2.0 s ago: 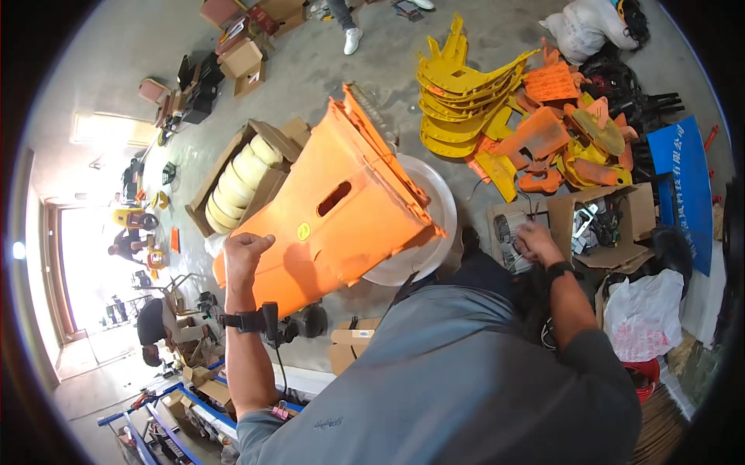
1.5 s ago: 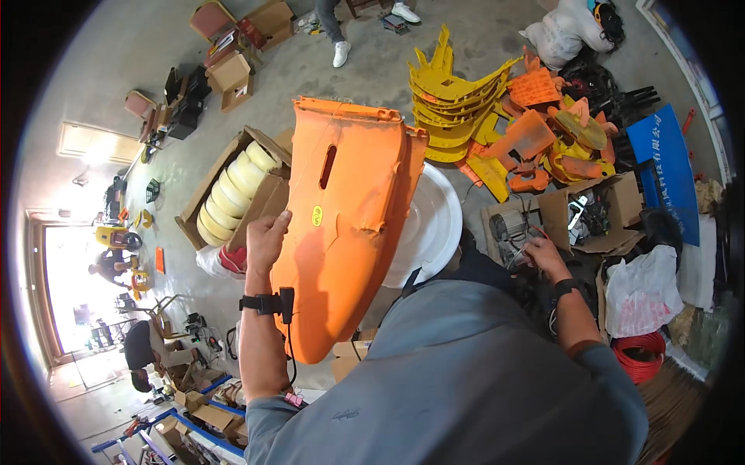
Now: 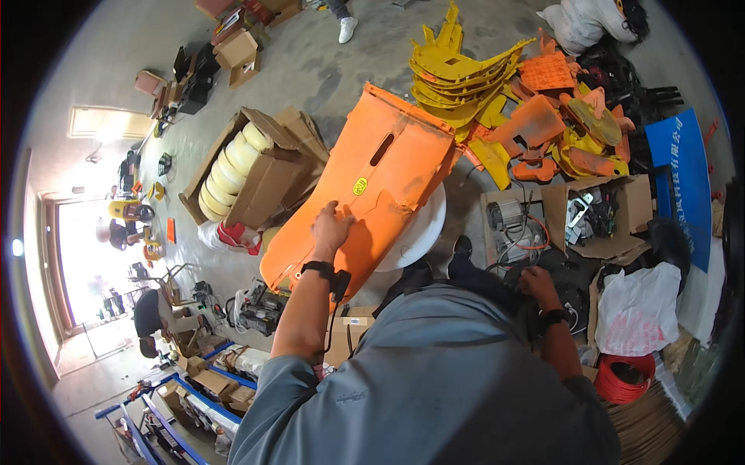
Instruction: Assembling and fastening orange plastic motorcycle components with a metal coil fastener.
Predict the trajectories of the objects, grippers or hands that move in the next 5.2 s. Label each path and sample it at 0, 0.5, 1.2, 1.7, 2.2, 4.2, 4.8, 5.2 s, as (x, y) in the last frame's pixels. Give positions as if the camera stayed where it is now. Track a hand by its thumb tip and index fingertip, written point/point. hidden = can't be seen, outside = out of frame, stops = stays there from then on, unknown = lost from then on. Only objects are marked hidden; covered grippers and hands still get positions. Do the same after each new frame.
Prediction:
stack of large orange plastic panels: (363, 192) (363, 192) (363, 192) (363, 192) (363, 192) (363, 192) (367, 204) (368, 211)
coil of cord wound on a stick: hidden hidden (386, 80) (388, 41) (373, 15) (319, 243) (393, 103) hidden
left hand: (352, 219)/(336, 205) (316, 249)/(299, 234) (338, 242)/(322, 223) (350, 241)/(335, 230) (343, 238)/(329, 225) (304, 282)/(286, 274) (308, 292)/(294, 292) (308, 295)/(298, 295)
right hand: (523, 272)/(521, 272) (513, 234)/(512, 239) (406, 96)/(412, 100) (411, 71)/(408, 70) (430, 27)/(421, 32) (491, 185)/(483, 181) (443, 107)/(449, 101) (426, 111)/(432, 116)

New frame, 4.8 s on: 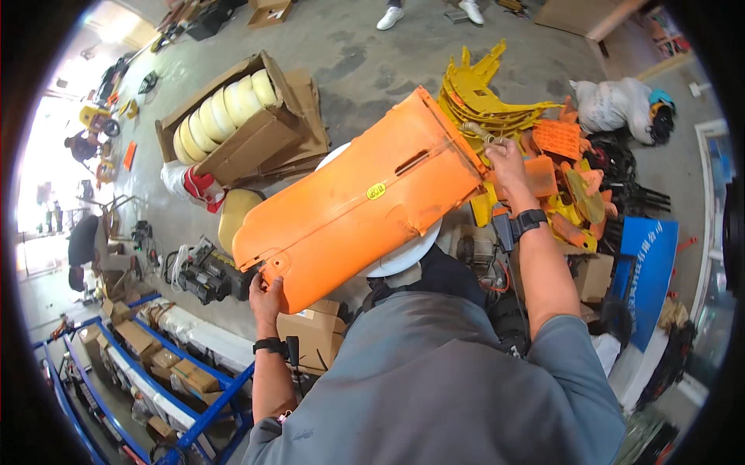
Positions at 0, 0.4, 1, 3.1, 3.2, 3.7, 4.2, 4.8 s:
stack of large orange plastic panels: (363, 203) (360, 211) (372, 211) (378, 206) (372, 209) (368, 202) (357, 192) (349, 201)
left hand: (276, 278)/(258, 273) (278, 283)/(264, 278) (288, 276)/(265, 261) (274, 265)/(263, 261) (273, 268)/(261, 264) (350, 225)/(337, 219) (345, 186)/(327, 207) (254, 186)/(255, 202)
right hand: (489, 146)/(493, 142) (461, 137)/(460, 142) (472, 132)/(477, 134) (477, 128)/(481, 136) (476, 130)/(481, 136) (473, 162)/(479, 153) (470, 169)/(475, 142) (503, 250)/(505, 247)

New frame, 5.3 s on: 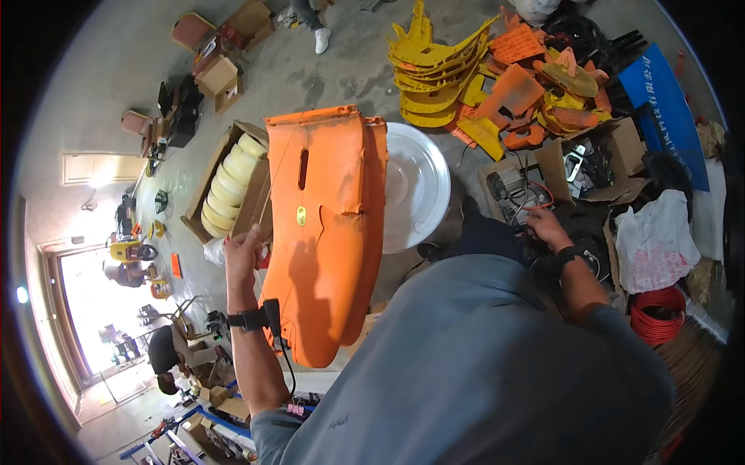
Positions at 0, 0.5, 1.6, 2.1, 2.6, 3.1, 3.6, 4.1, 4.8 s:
left hand: (255, 223)/(261, 241) (261, 212)/(268, 235) (326, 185)/(322, 190) (328, 197)/(324, 204) (345, 207)/(338, 206) (358, 207)/(348, 202) (342, 212)/(339, 213) (335, 212)/(332, 216) (345, 214)/(334, 201)
right hand: (527, 217)/(526, 220) (543, 219)/(541, 220) (530, 232)/(532, 218) (499, 264)/(498, 253) (536, 283)/(539, 276) (535, 295)/(533, 297) (534, 279)/(535, 277) (528, 281)/(527, 278) (520, 287)/(519, 285)

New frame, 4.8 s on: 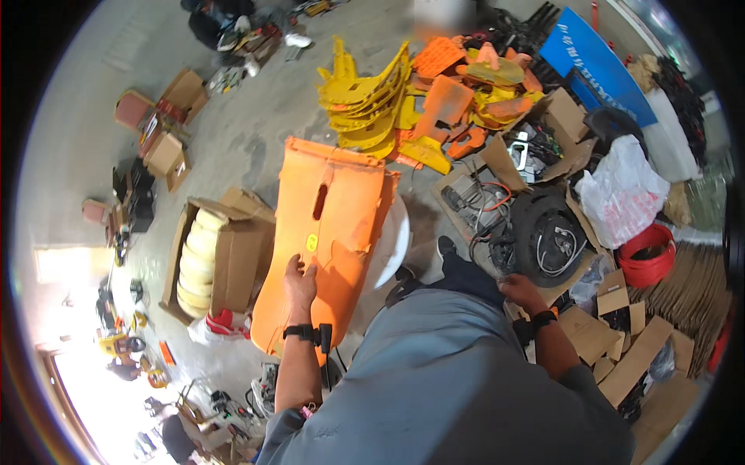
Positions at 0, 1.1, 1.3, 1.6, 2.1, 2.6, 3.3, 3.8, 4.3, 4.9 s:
coil of cord wound on a stick: hidden hidden hidden hidden hidden (349, 156) (359, 153) (394, 148) (407, 146) (402, 135)
left hand: (313, 267)/(299, 257) (302, 270)/(295, 269) (305, 269)/(296, 268) (309, 269)/(298, 268) (310, 256)/(300, 253) (324, 223)/(311, 221) (326, 209)/(316, 210) (319, 237)/(309, 239) (317, 255)/(304, 258) (314, 271)/(301, 271)
right hand: (503, 285)/(501, 283) (497, 281)/(494, 280) (499, 282)/(496, 281) (501, 281)/(499, 281) (474, 214)/(473, 211) (359, 153)/(351, 151) (363, 155)/(363, 161) (388, 149)/(384, 153) (398, 138)/(394, 141) (393, 139)/(388, 137)

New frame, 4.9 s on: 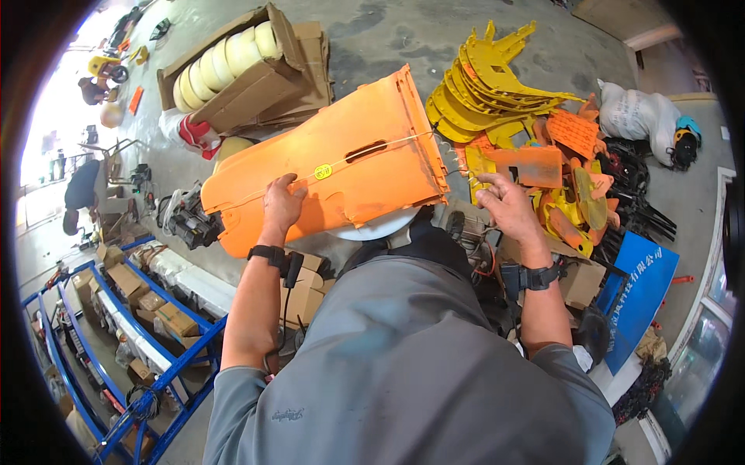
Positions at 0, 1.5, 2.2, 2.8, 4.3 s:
coil of cord wound on a stick: (489, 198) (424, 233) (413, 220) (315, 208) (166, 256)
left hand: (303, 190)/(294, 177) (414, 230)/(433, 199) (398, 224)/(401, 206) (330, 218)/(333, 209) (159, 243)/(165, 244)
right hand: (480, 194)/(479, 180) (421, 246)/(411, 221) (440, 249)/(427, 213) (428, 153)/(421, 125) (433, 172)/(435, 134)

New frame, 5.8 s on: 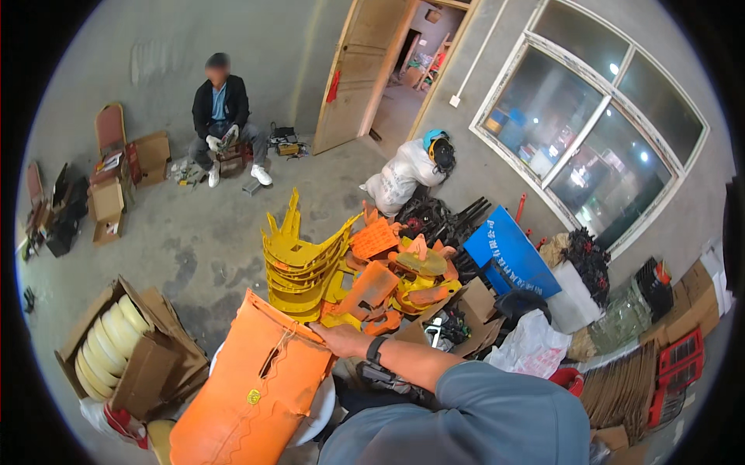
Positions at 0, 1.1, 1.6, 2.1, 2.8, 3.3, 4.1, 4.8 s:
coil of cord wound on a stick: hidden outside outside outside outside (159, 455) (234, 426) (332, 299)
right hand: (330, 341)/(313, 327) (338, 373)/(331, 364) (264, 396)/(247, 387) (256, 410)/(258, 405) (253, 406)/(263, 401) (253, 400)/(259, 396) (254, 402)/(256, 398) (331, 306)/(335, 307)

